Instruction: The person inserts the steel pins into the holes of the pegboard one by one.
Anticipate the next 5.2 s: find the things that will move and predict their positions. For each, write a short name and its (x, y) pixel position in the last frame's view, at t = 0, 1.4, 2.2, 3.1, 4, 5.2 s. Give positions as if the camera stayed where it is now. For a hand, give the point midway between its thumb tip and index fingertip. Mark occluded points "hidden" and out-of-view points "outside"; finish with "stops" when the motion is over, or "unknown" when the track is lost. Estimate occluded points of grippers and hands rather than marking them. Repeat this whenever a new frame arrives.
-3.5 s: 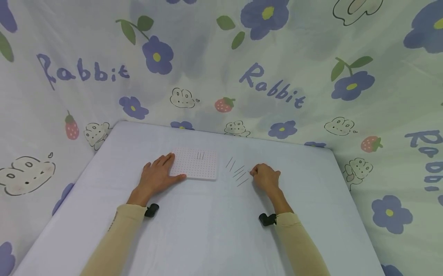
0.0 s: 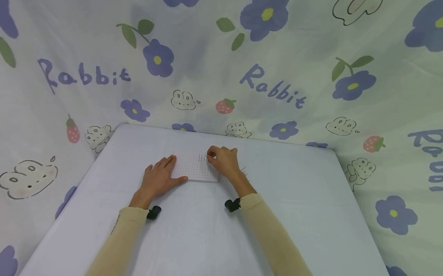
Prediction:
thin steel pin: (243, 185) (243, 185) (243, 185) (244, 184) (245, 182) (242, 175)
right hand: (200, 156) (206, 157) (229, 162) (237, 183) (237, 187) (237, 176)

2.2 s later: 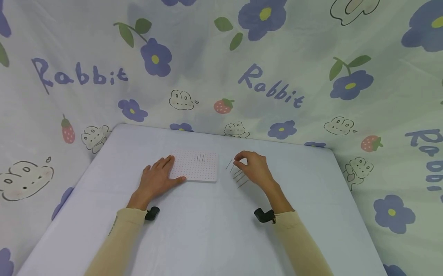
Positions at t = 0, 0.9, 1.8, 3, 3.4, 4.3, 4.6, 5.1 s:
thin steel pin: (243, 184) (243, 184) (244, 182) (241, 175) (238, 167) (219, 149) (213, 149) (211, 150)
right hand: (227, 162) (236, 183) (235, 186) (235, 176) (231, 168) (211, 149) (207, 147) (203, 147)

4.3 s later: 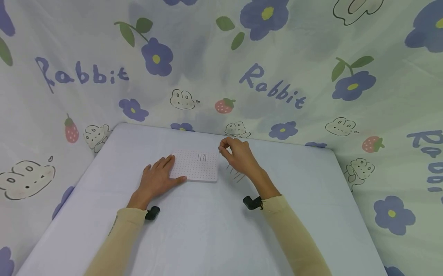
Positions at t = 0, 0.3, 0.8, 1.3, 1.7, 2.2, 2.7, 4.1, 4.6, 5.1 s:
thin steel pin: (221, 149) (215, 149) (212, 150) (211, 153) (209, 155) stops
right hand: (212, 150) (208, 147) (204, 147) (203, 151) (201, 154) (201, 157) (200, 158) (229, 173) (234, 178) (235, 180)

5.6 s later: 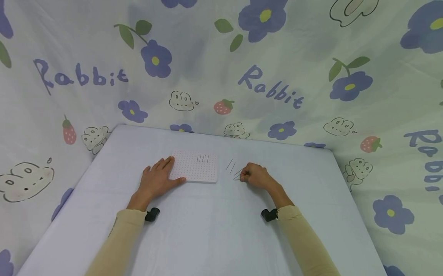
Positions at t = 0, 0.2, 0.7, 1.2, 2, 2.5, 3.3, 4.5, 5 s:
thin steel pin: (242, 176) (241, 174) (236, 161) (223, 150) (212, 152) (212, 157) stops
right hand: (235, 180) (235, 178) (228, 164) (217, 153) (205, 149) (204, 155) (203, 158) (221, 156) (227, 169)

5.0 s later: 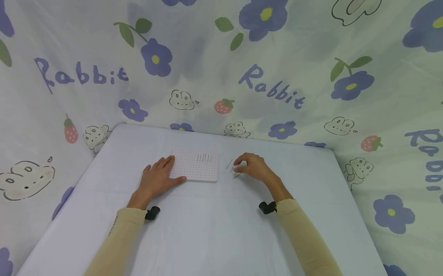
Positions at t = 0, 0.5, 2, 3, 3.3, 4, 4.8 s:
thin steel pin: (237, 176) (238, 175) (237, 173) (225, 154) (224, 148) (219, 151) (213, 160)
right hand: (227, 168) (232, 176) (230, 175) (219, 155) (216, 150) (212, 150) (205, 158)

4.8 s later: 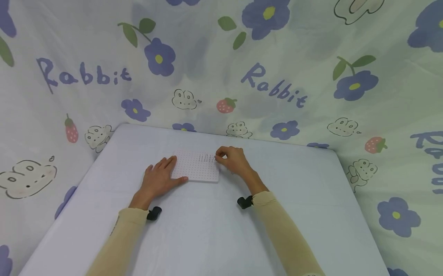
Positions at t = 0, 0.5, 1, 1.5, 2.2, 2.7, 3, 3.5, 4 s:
right hand: (208, 157) (208, 159) (215, 155) (226, 163) (231, 172) stops

